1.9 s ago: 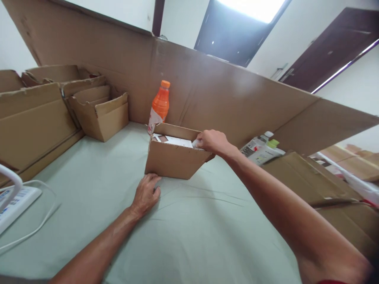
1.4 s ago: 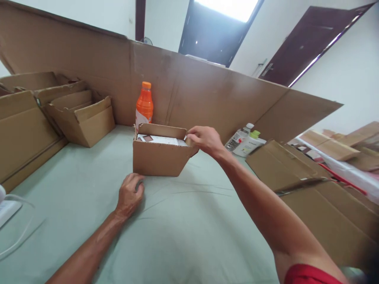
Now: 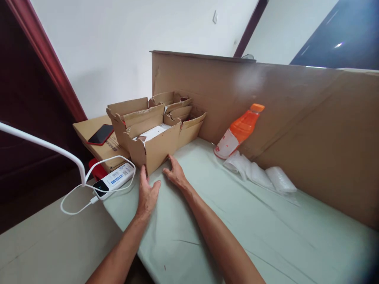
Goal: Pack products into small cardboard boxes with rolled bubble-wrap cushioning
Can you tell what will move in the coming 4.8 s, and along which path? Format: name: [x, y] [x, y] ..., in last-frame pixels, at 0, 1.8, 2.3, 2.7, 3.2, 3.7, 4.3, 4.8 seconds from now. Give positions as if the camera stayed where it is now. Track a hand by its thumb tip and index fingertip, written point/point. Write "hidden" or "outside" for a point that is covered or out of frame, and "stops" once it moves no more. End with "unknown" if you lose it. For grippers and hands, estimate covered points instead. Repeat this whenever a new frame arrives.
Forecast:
cardboard box with a white carton: hidden hidden hidden hidden outside [276, 225] [258, 202] [269, 208]
bubble wrap roll: [281, 180] [281, 180] [281, 180] [281, 180] [281, 180] [281, 180] [281, 180] [330, 201]
left hand: [157, 180]/[144, 165] outside outside outside [214, 270]/[216, 236] [221, 225]/[213, 195] [226, 209]/[216, 197] unknown
right hand: [164, 170]/[166, 155] outside unknown

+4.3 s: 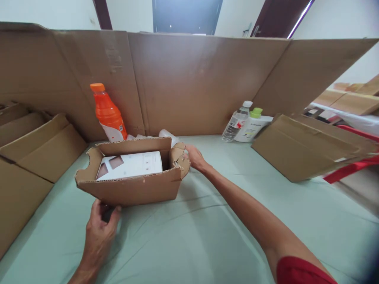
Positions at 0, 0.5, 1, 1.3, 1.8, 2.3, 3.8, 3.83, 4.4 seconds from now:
bubble wrap roll: [168, 137] [185, 134] [201, 228] [160, 274] [165, 264] outside [210, 272] [210, 272] [206, 261]
right hand: [181, 154]/[175, 147] [192, 138]/[187, 139] [211, 238]/[207, 237] [178, 280]/[171, 263] [179, 244]/[171, 236] [173, 229]/[172, 226] [213, 263]/[201, 261] [213, 262]/[201, 261] outside

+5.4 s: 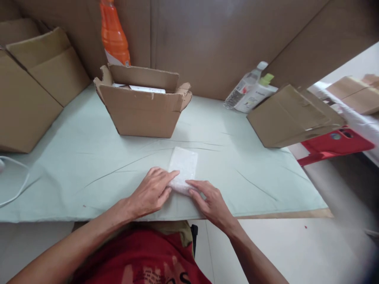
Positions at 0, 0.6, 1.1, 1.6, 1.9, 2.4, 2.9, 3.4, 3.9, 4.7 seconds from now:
cardboard box with a white carton: [144, 104] [144, 104] [144, 104] [144, 104] [144, 104] [144, 104] [147, 107] [94, 114] [95, 111] [78, 72]
bubble wrap roll: [182, 170] [180, 173] [173, 185] [198, 86] [188, 94] [174, 97] [142, 117] [109, 138] [109, 138] hidden
left hand: [170, 188]/[179, 173] [162, 180]/[157, 164] [164, 187]/[160, 164] [138, 144]/[140, 135] [140, 150]/[145, 140] [139, 149]/[146, 142] [122, 133]/[113, 116] [73, 121]/[65, 111] [90, 152]/[84, 134] [81, 110]/[72, 100]
right hand: [189, 188]/[183, 182] [186, 184]/[181, 177] [182, 191]/[181, 172] [202, 78]/[205, 72] [186, 81]/[183, 84] [179, 80]/[176, 83] [174, 128]/[175, 119] [126, 180]/[115, 157] [120, 146]/[123, 139] [96, 102]/[102, 92]

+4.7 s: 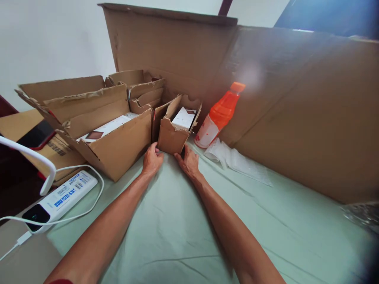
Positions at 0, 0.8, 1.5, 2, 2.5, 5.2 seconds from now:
cardboard box with purple and white packs: hidden hidden hidden hidden outside [257, 209]
left hand: [160, 154]/[158, 142] [165, 162]/[169, 155] [166, 166]/[166, 163] [188, 195]/[183, 182] outside [200, 214]/[195, 193]
right hand: [175, 152]/[182, 143] [177, 149]/[182, 144] [183, 213]/[186, 196] outside outside [268, 189]/[270, 186]

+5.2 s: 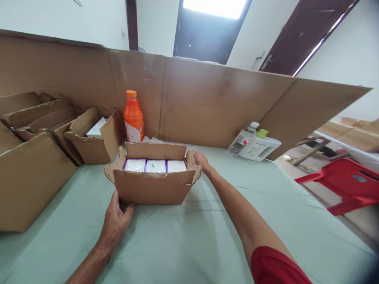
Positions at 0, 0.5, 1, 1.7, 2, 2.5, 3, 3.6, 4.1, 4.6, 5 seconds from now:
bubble wrap sheet: hidden hidden [220, 173] [189, 263] [193, 267] [176, 258] [171, 250] [171, 250] [171, 250] [171, 250] [161, 250]
flat white wrap sheet: hidden [220, 179] [216, 182] [216, 182] [216, 182] [216, 182] [216, 182] [226, 177] [195, 157] [170, 140] [170, 140]
right hand: [187, 158]/[189, 155] [245, 194]/[240, 193] [223, 176]/[220, 179] [193, 257]/[181, 252] [219, 247]/[209, 238] outside/[160, 274] [213, 223]/[206, 213] [206, 175]/[202, 174] unknown

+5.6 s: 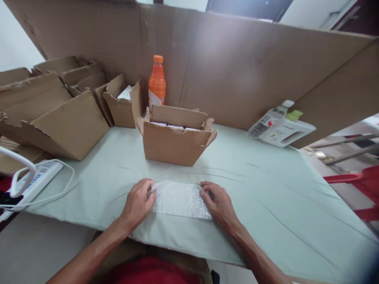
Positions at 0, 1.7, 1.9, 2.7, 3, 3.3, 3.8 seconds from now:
cardboard box with purple and white packs: [176, 138] [176, 138] [176, 138] [181, 140] [136, 142] [108, 132] [106, 128]
bubble wrap sheet: [179, 200] [182, 126] [178, 127] [96, 121] stops
left hand: [152, 190]/[154, 184] [176, 113]/[161, 120] [179, 118]/[160, 129] [155, 153]/[151, 138] [119, 176]/[106, 158] [111, 169]/[90, 152] [116, 175]/[105, 158]
right hand: [202, 191]/[201, 191] [198, 119]/[199, 123] [194, 127]/[192, 131] [195, 152]/[197, 150] [159, 143]/[159, 133] [131, 147]/[132, 129] [126, 152]/[127, 138]

